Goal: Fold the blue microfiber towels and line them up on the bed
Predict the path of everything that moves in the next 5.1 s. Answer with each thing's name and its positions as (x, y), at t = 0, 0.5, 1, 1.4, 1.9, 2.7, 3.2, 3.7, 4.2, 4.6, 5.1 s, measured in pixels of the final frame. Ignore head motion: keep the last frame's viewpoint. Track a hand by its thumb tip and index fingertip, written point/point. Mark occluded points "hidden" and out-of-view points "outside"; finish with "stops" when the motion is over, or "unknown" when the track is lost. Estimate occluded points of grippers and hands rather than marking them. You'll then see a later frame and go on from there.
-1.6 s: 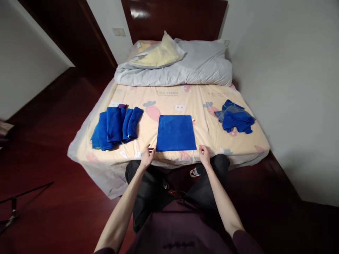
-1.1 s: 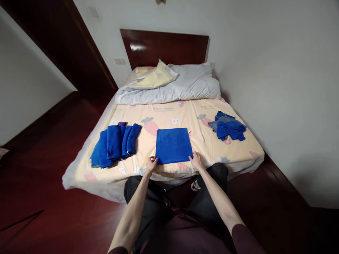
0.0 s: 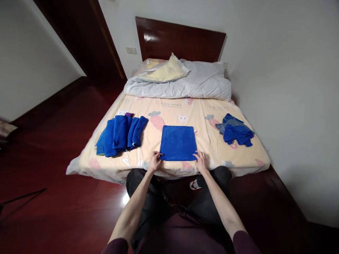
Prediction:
right hand: (197, 160)/(192, 155) (198, 158)/(193, 154) (196, 153)/(196, 156) (196, 155)/(199, 160) (197, 156)/(197, 160) (197, 155)/(197, 159) stops

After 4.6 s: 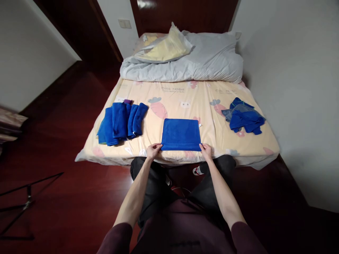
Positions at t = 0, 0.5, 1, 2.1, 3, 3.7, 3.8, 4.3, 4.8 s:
left hand: (163, 145)/(161, 144) (161, 144)/(159, 143) (162, 144)/(160, 144) (169, 152)/(172, 145) (164, 143)/(164, 140) (164, 143)/(164, 142) stops
right hand: (200, 144)/(200, 146) (201, 143)/(200, 145) (199, 143)/(200, 145) (195, 150)/(192, 144) (200, 146)/(198, 142) (199, 144)/(199, 142) (199, 144)/(199, 142) (201, 141)/(201, 144) (201, 141)/(201, 142)

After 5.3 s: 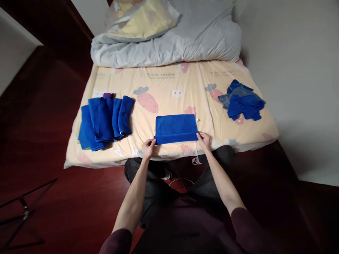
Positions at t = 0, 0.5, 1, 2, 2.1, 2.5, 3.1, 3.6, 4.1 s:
right hand: (197, 133)/(197, 134) (196, 134)/(197, 135) (196, 135)/(197, 135) (199, 134)/(201, 132) (199, 135)/(199, 133) (198, 135)/(194, 135) (197, 142)/(194, 136) (197, 139)/(195, 134) (198, 139)/(196, 135)

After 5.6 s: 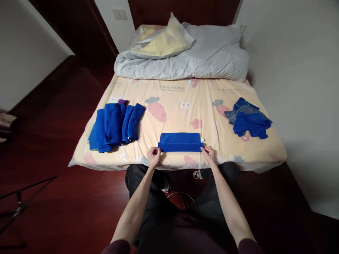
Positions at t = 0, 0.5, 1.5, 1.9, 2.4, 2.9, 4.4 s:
left hand: (160, 148)/(159, 151) (161, 150)/(159, 154) (163, 149)/(163, 144) (162, 154)/(163, 145) (161, 150)/(162, 144) (159, 147)/(159, 145) (159, 147)/(158, 146)
right hand: (201, 148)/(201, 150) (201, 148)/(202, 151) (197, 149)/(198, 142) (197, 152)/(197, 143) (201, 151)/(199, 143) (201, 147)/(202, 150) (200, 145)/(200, 148)

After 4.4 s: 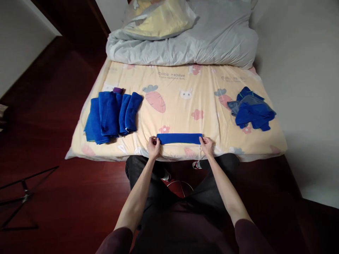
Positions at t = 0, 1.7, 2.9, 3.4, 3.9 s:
blue microfiber towel: (180, 138) (180, 136) (162, 122) (131, 117) (133, 118)
left hand: (158, 138)/(157, 138) (166, 135)/(164, 141) (156, 114)/(155, 112) (127, 114)/(126, 106) (132, 117)/(128, 107)
right hand: (200, 137)/(201, 140) (193, 137)/(191, 135) (167, 139)/(167, 129) (134, 132)/(136, 126) (135, 132)/(137, 126)

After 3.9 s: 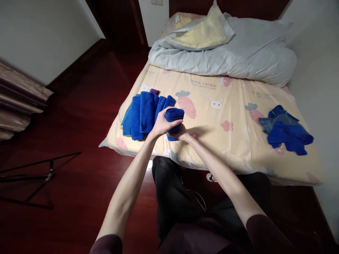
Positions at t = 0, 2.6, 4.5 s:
blue microfiber towel: (174, 121) (183, 106) (211, 130)
blue microfiber towel: (290, 137) (290, 137) (265, 152)
left hand: (183, 121)/(178, 111) (177, 113)/(175, 107) (205, 206)/(207, 200)
right hand: (168, 134)/(171, 129) (163, 135)/(162, 122) (273, 175)/(264, 169)

